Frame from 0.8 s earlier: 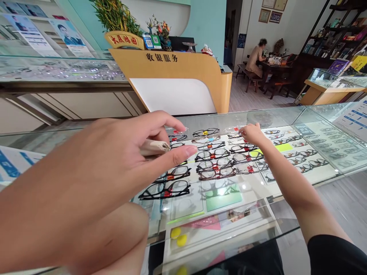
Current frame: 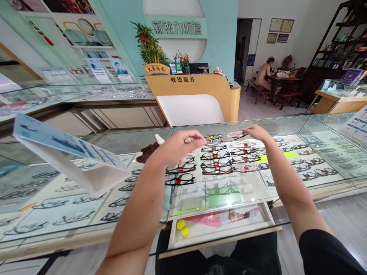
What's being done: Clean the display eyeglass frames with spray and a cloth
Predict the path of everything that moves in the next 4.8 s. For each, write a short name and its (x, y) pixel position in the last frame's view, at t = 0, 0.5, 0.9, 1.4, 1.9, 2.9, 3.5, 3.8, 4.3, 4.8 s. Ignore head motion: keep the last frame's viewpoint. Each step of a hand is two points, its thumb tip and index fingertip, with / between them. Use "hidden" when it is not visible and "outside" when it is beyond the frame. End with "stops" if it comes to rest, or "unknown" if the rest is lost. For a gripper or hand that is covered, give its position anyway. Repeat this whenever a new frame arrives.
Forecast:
black-rimmed eyeglasses: (241, 136) (207, 132) (209, 135) (207, 135) (209, 135) (215, 130) (217, 128) (222, 123) (227, 121) (228, 122)
beige cleaning cloth: (190, 141) (193, 156) (194, 159) (195, 159) (195, 159) (186, 139) (183, 150) (182, 155) (180, 163) (181, 158)
left hand: (208, 142)/(202, 146) (203, 132)/(203, 135) (207, 134)/(207, 138) (208, 139)/(206, 136) (210, 138)/(205, 137) (188, 131)/(189, 127) (208, 143)/(209, 139) (207, 141)/(206, 138) (184, 139)/(183, 135) (178, 140)/(170, 137)
right hand: (244, 130)/(240, 133) (209, 128)/(206, 131) (212, 133)/(208, 134) (212, 134)/(210, 136) (209, 137)/(210, 138) (216, 132)/(221, 134) (218, 129)/(222, 133) (224, 123)/(225, 127) (228, 120)/(229, 123) (227, 121)/(230, 125)

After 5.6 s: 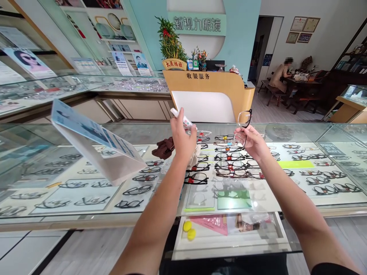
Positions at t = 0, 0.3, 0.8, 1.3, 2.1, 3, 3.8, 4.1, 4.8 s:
black-rimmed eyeglasses: (243, 128) (240, 130) (232, 136) (227, 139) (226, 139) (235, 132) stops
small white spray bottle: (182, 119) (204, 124) (206, 132) (206, 135) (209, 135) (175, 124) (178, 136) stops
left hand: (194, 125)/(183, 108) (212, 129)/(196, 110) (200, 118)/(211, 130) (208, 124)/(212, 135) (216, 131)/(212, 138) (183, 129)/(181, 125) (184, 141)/(180, 134) (187, 134)/(183, 135) (196, 156)/(188, 155)
right hand: (244, 129)/(246, 132) (240, 132)/(243, 135) (232, 137)/(235, 141) (228, 141)/(230, 142) (229, 140)/(230, 142) (235, 132)/(238, 134) stops

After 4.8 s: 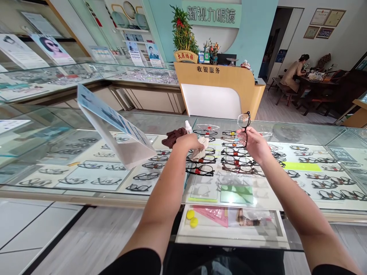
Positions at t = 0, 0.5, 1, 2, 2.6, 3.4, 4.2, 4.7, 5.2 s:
black-rimmed eyeglasses: (243, 129) (244, 129) (244, 129) (251, 128) (249, 128) (245, 129) (246, 128) (243, 129) (239, 128)
beige cleaning cloth: (200, 147) (200, 147) (207, 128) (234, 134) (238, 143) (236, 147) (235, 145) (236, 148) (235, 149)
left hand: (202, 150)/(195, 148) (201, 140)/(196, 141) (202, 116)/(209, 121) (235, 134)/(227, 139) (241, 140)/(237, 131) (242, 136)/(240, 143) (241, 142)/(237, 142) (242, 150)/(240, 144) (245, 144)/(238, 142)
right hand: (244, 129)/(246, 131) (244, 129)/(246, 132) (246, 129)/(247, 132) (246, 128)/(249, 131) (240, 134)/(244, 135) (241, 134)/(244, 138) (242, 132)/(245, 136) (243, 132)/(244, 136) (240, 133)/(242, 139)

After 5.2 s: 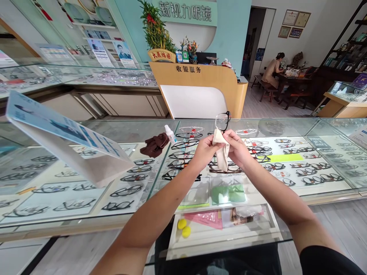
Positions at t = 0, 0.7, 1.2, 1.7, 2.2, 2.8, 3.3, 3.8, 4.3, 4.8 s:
black-rimmed eyeglasses: (222, 128) (224, 128) (224, 129) (226, 128) (215, 136) (216, 139) (216, 137) (216, 141) (219, 142) (220, 140)
beige cleaning cloth: (221, 149) (221, 147) (218, 147) (215, 139) (209, 137) (210, 139) (209, 136) (209, 138) (212, 139) (212, 135)
left hand: (230, 143)/(224, 142) (230, 149)/(227, 141) (223, 137)/(219, 140) (213, 130)/(215, 134) (211, 127)/(210, 132) (222, 139)/(214, 132) (214, 132)/(212, 134) (216, 131)/(212, 135) (222, 140)/(216, 132) (217, 135)/(216, 133)
right hand: (223, 133)/(226, 139) (226, 131)/(228, 137) (221, 134)/(224, 139) (225, 131)/(228, 135) (215, 144)/(219, 146) (216, 143)/(217, 147) (218, 140)/(220, 145) (214, 146)/(216, 147) (217, 143)/(219, 146) (219, 141)/(222, 145)

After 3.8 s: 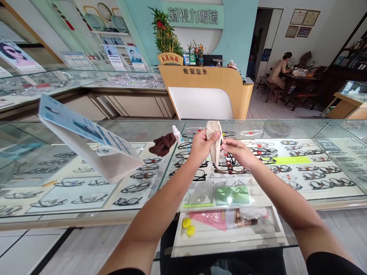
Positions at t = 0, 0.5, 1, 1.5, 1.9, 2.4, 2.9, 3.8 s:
black-rimmed eyeglasses: (221, 142) (224, 143) (225, 141) (220, 139) (230, 133) (224, 132) (222, 136) (223, 131)
beige cleaning cloth: (214, 139) (217, 140) (217, 136) (211, 137) (206, 134) (213, 139) (215, 141) (205, 138)
left hand: (221, 131)/(217, 136) (227, 141)/(221, 133) (223, 136)/(221, 134) (210, 124)/(214, 134) (211, 125)/(207, 124) (221, 139)/(215, 126) (224, 142)/(220, 126) (219, 134)/(200, 126)
right hand: (219, 146)/(221, 148) (222, 144)/(224, 147) (224, 142)/(227, 145) (222, 144)/(225, 147) (233, 133)/(235, 138) (229, 136)/(232, 142) (232, 140)/(232, 146) (230, 138)/(238, 124)

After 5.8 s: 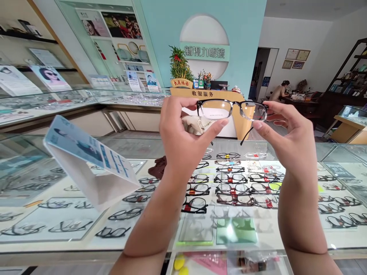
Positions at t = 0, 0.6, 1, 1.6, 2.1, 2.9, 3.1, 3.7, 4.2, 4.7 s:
black-rimmed eyeglasses: (232, 109) (234, 108) (231, 109) (229, 109) (230, 104) (231, 102) (228, 104) (225, 107) (224, 99) (223, 100)
beige cleaning cloth: (196, 125) (199, 124) (201, 125) (201, 125) (191, 122) (190, 120) (194, 122) (199, 124) (192, 118) (195, 118)
left hand: (223, 122)/(201, 101) (225, 122)/(201, 100) (226, 122)/(202, 101) (231, 125)/(202, 98) (221, 115)/(195, 95) (221, 117)/(196, 99) (223, 118)/(196, 96) (231, 118)/(198, 94) (214, 110)/(192, 86) (213, 115)/(192, 90)
right hand: (254, 125)/(260, 103) (254, 121)/(256, 100) (252, 122)/(251, 105) (248, 124)/(246, 108) (254, 117)/(258, 99) (257, 115)/(261, 93) (259, 111)/(257, 99) (253, 108)/(244, 104) (254, 107)/(252, 84) (250, 115)/(251, 93)

